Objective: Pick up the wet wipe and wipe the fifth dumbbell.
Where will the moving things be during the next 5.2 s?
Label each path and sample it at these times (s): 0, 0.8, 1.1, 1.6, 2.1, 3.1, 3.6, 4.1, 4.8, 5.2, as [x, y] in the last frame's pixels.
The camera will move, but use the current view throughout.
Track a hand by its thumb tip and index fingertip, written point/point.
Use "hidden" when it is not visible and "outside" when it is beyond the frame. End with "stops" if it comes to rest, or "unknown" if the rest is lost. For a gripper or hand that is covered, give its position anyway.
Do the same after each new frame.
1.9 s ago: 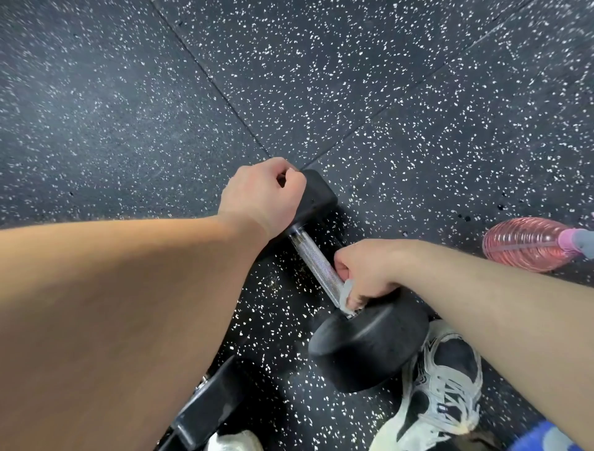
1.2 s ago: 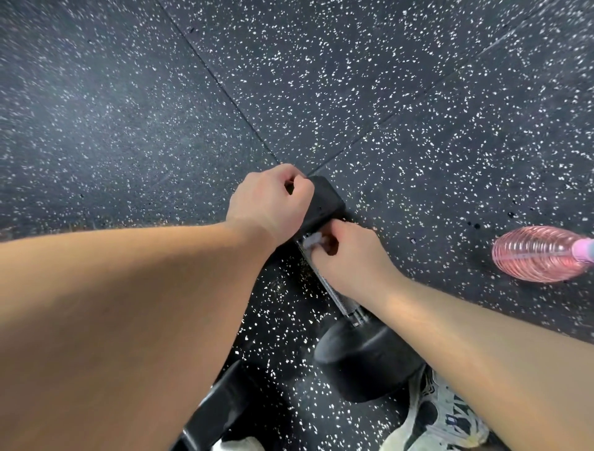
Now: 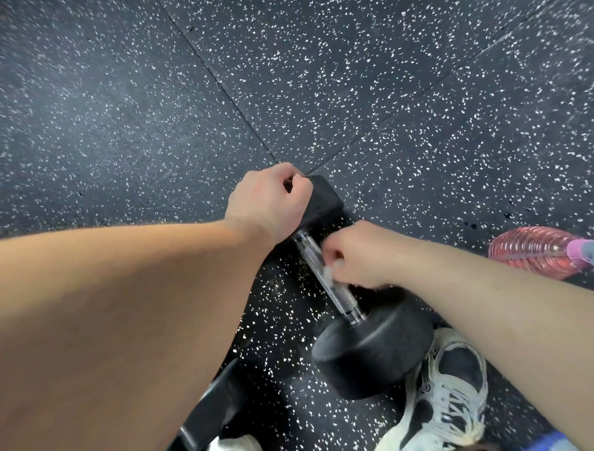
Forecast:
white wet wipe: [331, 272] [306, 270] [341, 310] [321, 242] [330, 269] [316, 326] [276, 272] [278, 294] [284, 281] [270, 283]
large black dumbbell with chrome handle: [327, 278] [326, 280] [325, 276] [327, 277] [326, 278] [296, 297] [279, 311] stops
left hand: [293, 177]/[302, 185] [294, 176]/[303, 183] [293, 177]/[303, 182] [294, 176]/[304, 181] [291, 175]/[302, 180] [259, 185]/[258, 206] [240, 203]/[234, 223] stops
right hand: [336, 263]/[334, 272] [306, 262]/[308, 265] [333, 309]/[336, 307] [321, 245]/[319, 241] [327, 272]/[337, 270] [317, 306]/[316, 309] [289, 271]/[280, 272] [274, 293]/[285, 291] [287, 284]/[279, 283] [282, 282]/[277, 279]

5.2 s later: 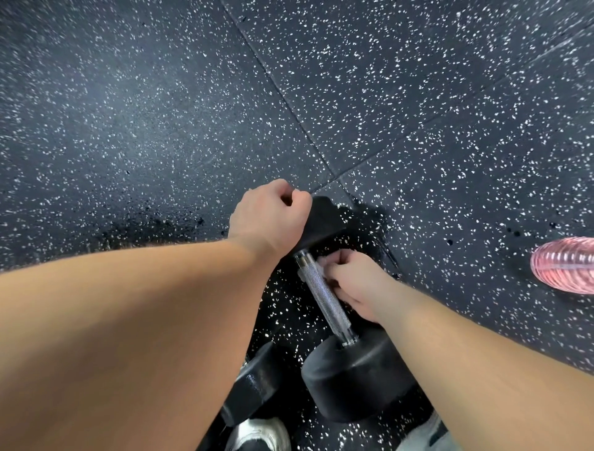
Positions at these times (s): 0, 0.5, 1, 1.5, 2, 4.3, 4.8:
white wet wipe: [311, 272] [348, 321] [312, 303] hidden hidden [314, 264] [359, 298]
large black dumbbell with chrome handle: [326, 297] [325, 296] [327, 296] [351, 291] [356, 284] [352, 286] [351, 285]
left hand: [294, 189]/[287, 209] [296, 189]/[290, 209] [345, 217]/[314, 200] [334, 240]/[319, 194] [339, 192]/[319, 190] [328, 182]/[317, 201] [325, 180]/[316, 202]
right hand: [322, 271]/[318, 269] [347, 315]/[342, 309] [300, 286]/[303, 282] [330, 281]/[338, 273] [361, 269]/[350, 259] [335, 262]/[326, 263] [356, 300]/[360, 305]

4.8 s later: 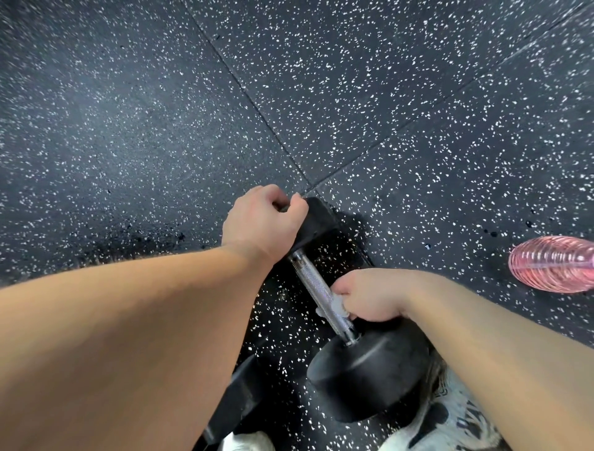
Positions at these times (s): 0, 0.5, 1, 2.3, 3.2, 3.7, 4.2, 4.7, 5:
white wet wipe: [336, 307] [343, 325] [320, 311] hidden hidden [319, 291] [299, 258] [299, 270] [319, 298]
large black dumbbell with chrome handle: [323, 296] [321, 296] [300, 313] [300, 312] [344, 277] [322, 288] stops
left hand: [293, 193]/[285, 215] [291, 195]/[283, 216] [266, 205]/[263, 217] [287, 208]/[274, 218] [313, 242]/[303, 189] [293, 183]/[281, 190] [281, 186]/[276, 210] [285, 184]/[280, 206] [288, 183]/[283, 205]
right hand: [332, 309]/[337, 315] [350, 332]/[338, 315] [323, 305]/[318, 303] [298, 342]/[307, 334] [332, 284]/[343, 271] [322, 288]/[312, 271] [310, 246]/[307, 251] [298, 257]/[305, 247] [302, 279]/[324, 275]

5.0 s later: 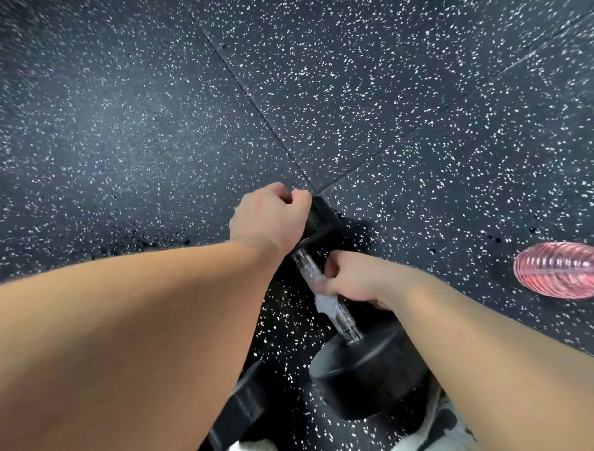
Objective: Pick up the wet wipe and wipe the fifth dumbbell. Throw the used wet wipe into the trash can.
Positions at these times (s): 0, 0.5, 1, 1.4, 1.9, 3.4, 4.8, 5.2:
white wet wipe: [326, 303] [350, 291] [349, 302] [349, 312] [351, 317] hidden hidden hidden
large black dumbbell with chrome handle: [327, 295] [325, 295] [326, 295] [325, 295] [327, 295] outside outside hidden
right hand: [309, 284]/[331, 280] [346, 290]/[336, 284] [317, 256]/[304, 281] [356, 312]/[350, 324] [364, 315]/[351, 309] unknown

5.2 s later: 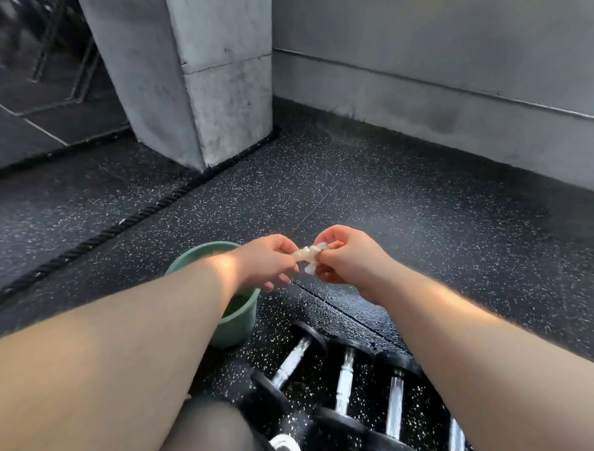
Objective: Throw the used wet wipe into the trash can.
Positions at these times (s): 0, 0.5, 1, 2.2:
white wet wipe: [309, 256] [235, 272] [228, 295] [213, 305]
green plastic trash can: [219, 296] [209, 282] [225, 276] [221, 286]
left hand: [292, 268]/[300, 258] [181, 294]/[161, 285] [191, 288]/[188, 278] [171, 293]/[166, 271]
right hand: [320, 258]/[314, 252] [243, 262]/[234, 267] [233, 283]/[230, 287] [230, 269]/[223, 274]

